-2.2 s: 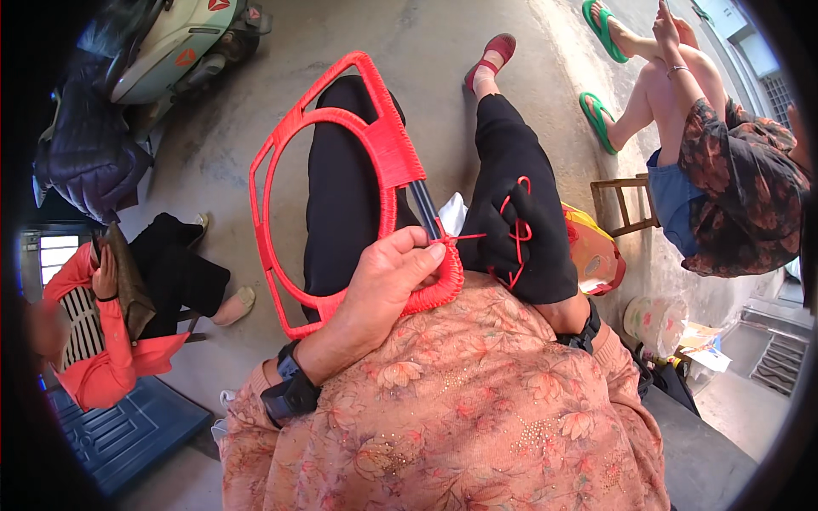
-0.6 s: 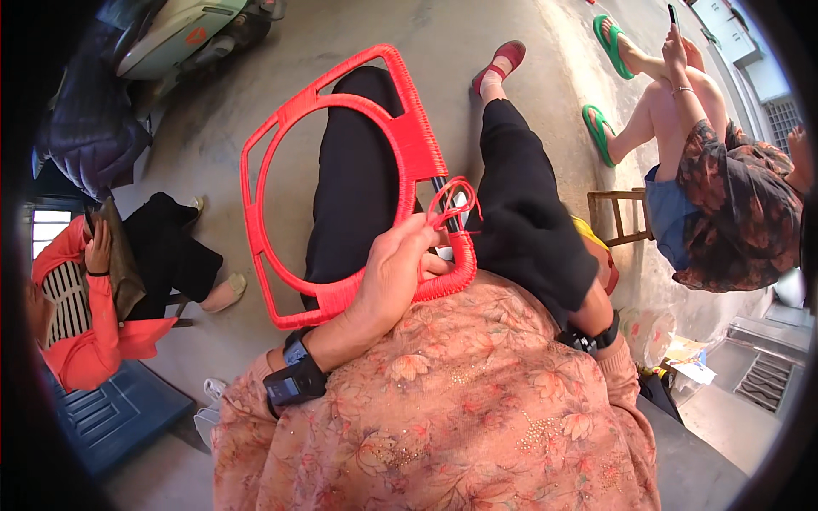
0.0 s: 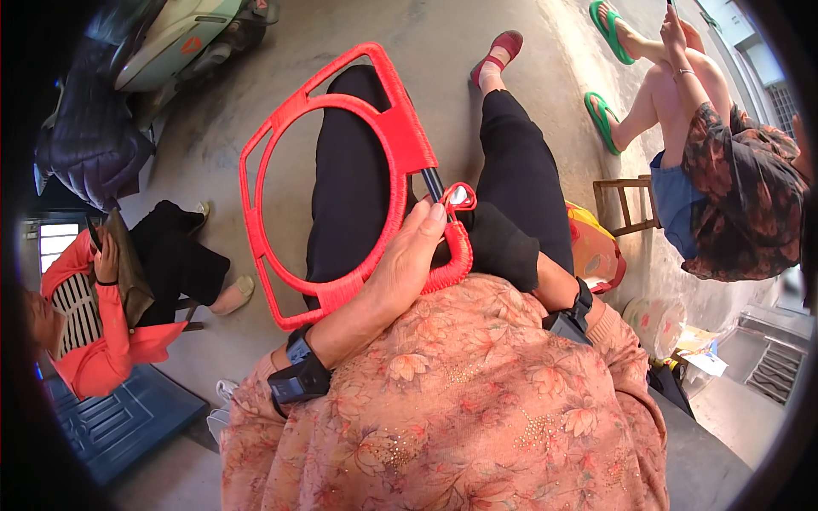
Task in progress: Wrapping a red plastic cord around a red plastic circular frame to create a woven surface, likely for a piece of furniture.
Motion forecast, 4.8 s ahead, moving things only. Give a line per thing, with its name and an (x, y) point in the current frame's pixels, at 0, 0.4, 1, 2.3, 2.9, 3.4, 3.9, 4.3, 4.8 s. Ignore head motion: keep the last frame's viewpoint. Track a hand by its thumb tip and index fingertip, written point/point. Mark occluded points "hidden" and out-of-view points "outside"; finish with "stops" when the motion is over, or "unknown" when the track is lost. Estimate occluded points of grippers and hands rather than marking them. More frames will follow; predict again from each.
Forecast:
red plastic cord: (458, 199) (481, 204) (569, 192) (480, 235) (483, 239) (480, 239) (483, 241) (450, 244) (457, 251)
left hand: (439, 203)/(453, 197) (443, 227)/(454, 223) (450, 225)/(459, 224) (453, 226)/(453, 220) (451, 227)/(454, 224) (452, 223)/(455, 224) (417, 219)/(434, 227) (415, 217)/(429, 198) (414, 218)/(428, 215)
right hand: (435, 247)/(427, 235) (500, 209)/(495, 200) (603, 207)/(581, 183) (480, 230)/(471, 226) (482, 220)/(476, 211) (474, 222)/(472, 211) (466, 203)/(450, 202) (439, 224)/(429, 202) (446, 228)/(439, 215)

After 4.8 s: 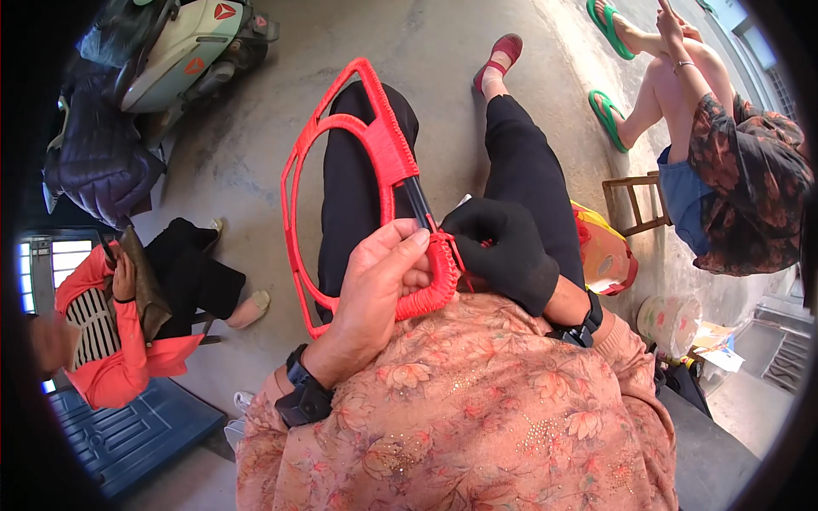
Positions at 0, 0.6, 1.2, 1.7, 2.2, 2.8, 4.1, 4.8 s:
red cord-wrapped frame with circular opening: (354, 204) (354, 207) (349, 208) (348, 204) (347, 209) (349, 203) (338, 206) (337, 208)
red plastic cord: (461, 262) (477, 262) (502, 248) (494, 274) (528, 212) (475, 211) (530, 215) (488, 213)
left hand: (418, 232)/(432, 229) (434, 230)/(441, 245) (439, 231)/(450, 244) (461, 238)/(462, 239) (450, 235)/(455, 235) (442, 254)/(443, 233) (442, 240)/(430, 212) (438, 240)/(430, 232)
right hand: (450, 241)/(443, 228) (477, 256)/(466, 247) (517, 202)/(491, 215) (500, 224)/(497, 243) (553, 222)/(549, 205) (451, 247)/(439, 201) (543, 223)/(557, 197) (467, 222)/(459, 197)

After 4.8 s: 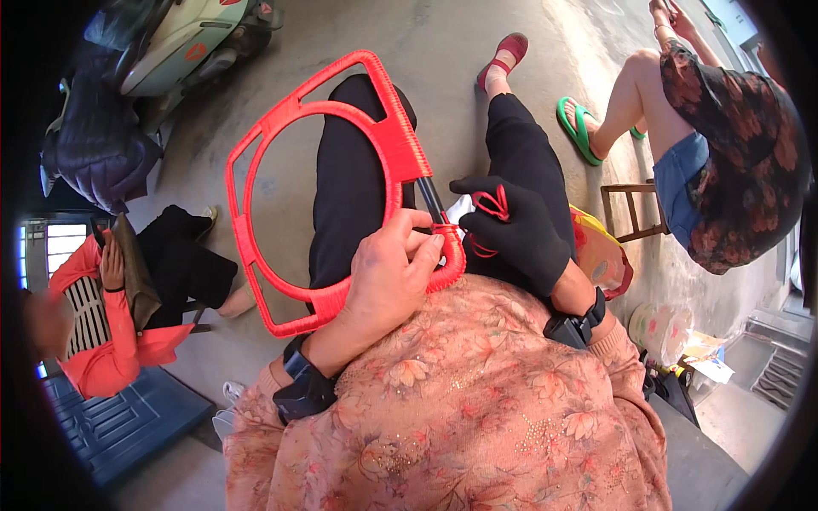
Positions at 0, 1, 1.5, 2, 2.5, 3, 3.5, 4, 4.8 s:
red cord-wrapped frame with circular opening: (334, 201) (353, 189) (348, 188) (348, 185) (340, 191) (344, 178) (342, 181) (346, 186) (353, 192)
red plastic cord: (488, 212) (484, 242) (508, 227) (518, 232) (499, 227) (496, 234) (504, 222) (573, 226) (562, 240)
left hand: (436, 238)/(428, 228) (422, 234)/(433, 245) (436, 233)/(452, 238) (446, 232)/(454, 236) (453, 269)/(438, 240) (452, 271)/(439, 246) (450, 259)/(441, 245) (456, 234)/(461, 245) (452, 233)/(465, 242)
right hand: (466, 221)/(459, 195) (482, 255)/(469, 239) (498, 227)/(486, 210) (509, 226)/(513, 206) (464, 259)/(464, 228) (462, 267)/(469, 241) (478, 233)/(481, 224) (592, 218)/(593, 199) (577, 213)/(576, 198)

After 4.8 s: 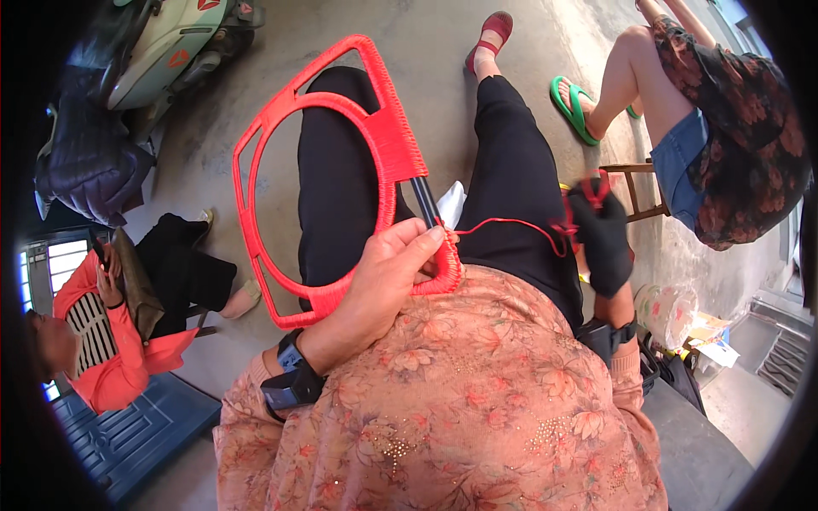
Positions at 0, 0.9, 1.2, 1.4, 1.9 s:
red plastic cord: (557, 227) (463, 227) (481, 225) (462, 222) (469, 217)
left hand: (438, 229)/(453, 237) (438, 241)/(455, 247) (440, 244)/(454, 253) (436, 243)/(447, 255) (437, 242)/(444, 258)
right hand: (571, 199)/(571, 183) (457, 238)/(445, 217) (474, 210)/(460, 208) (457, 238)/(444, 236) (452, 236)/(447, 235)

